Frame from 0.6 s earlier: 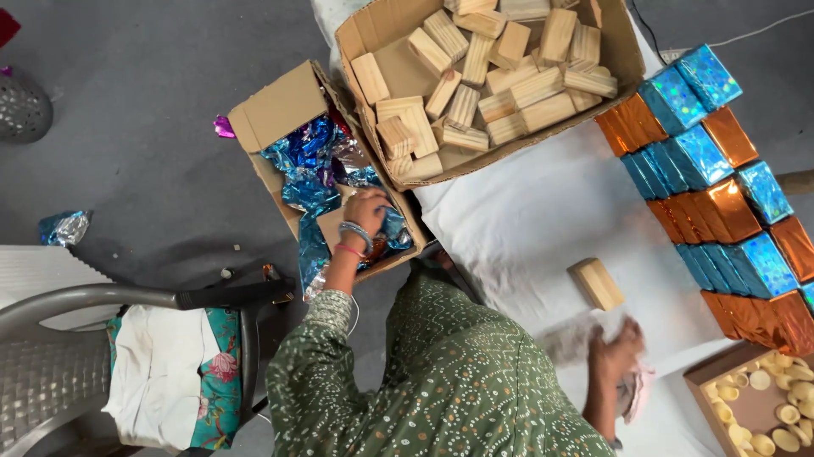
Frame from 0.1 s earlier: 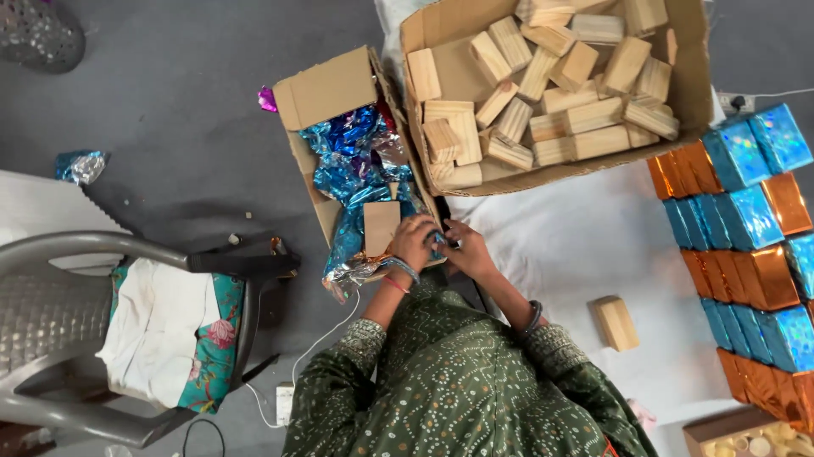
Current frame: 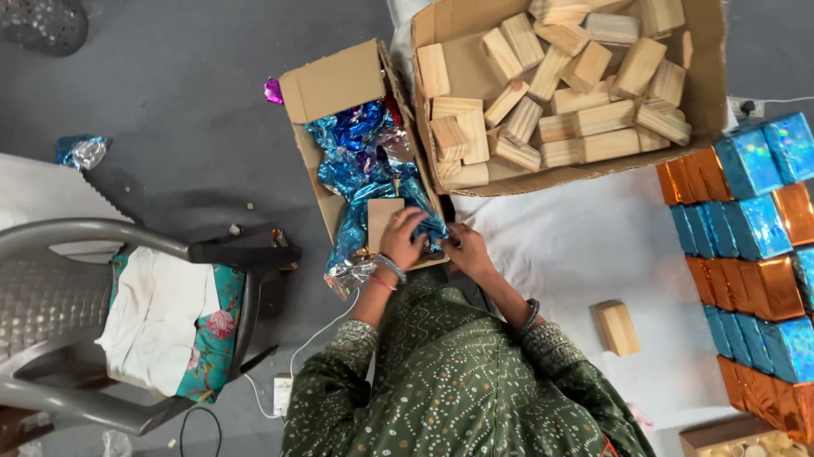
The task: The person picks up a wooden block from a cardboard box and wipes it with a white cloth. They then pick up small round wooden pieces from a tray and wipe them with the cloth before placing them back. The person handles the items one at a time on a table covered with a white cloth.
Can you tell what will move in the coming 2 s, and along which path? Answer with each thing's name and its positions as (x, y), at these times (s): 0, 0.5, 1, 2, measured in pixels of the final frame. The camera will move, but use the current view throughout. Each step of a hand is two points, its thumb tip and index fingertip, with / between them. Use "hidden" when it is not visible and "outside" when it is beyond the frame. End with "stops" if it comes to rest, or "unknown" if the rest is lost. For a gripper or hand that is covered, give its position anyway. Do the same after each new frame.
shiny blue foil wrapping sheet: (382, 226) (387, 222) (383, 225) (436, 247)
left hand: (422, 233)/(424, 215) (356, 262)/(351, 232) (332, 218)/(333, 226) (388, 242)/(376, 226)
right hand: (439, 243)/(445, 226) (447, 235)/(444, 226) (434, 234)/(433, 214) (491, 221)/(487, 212)

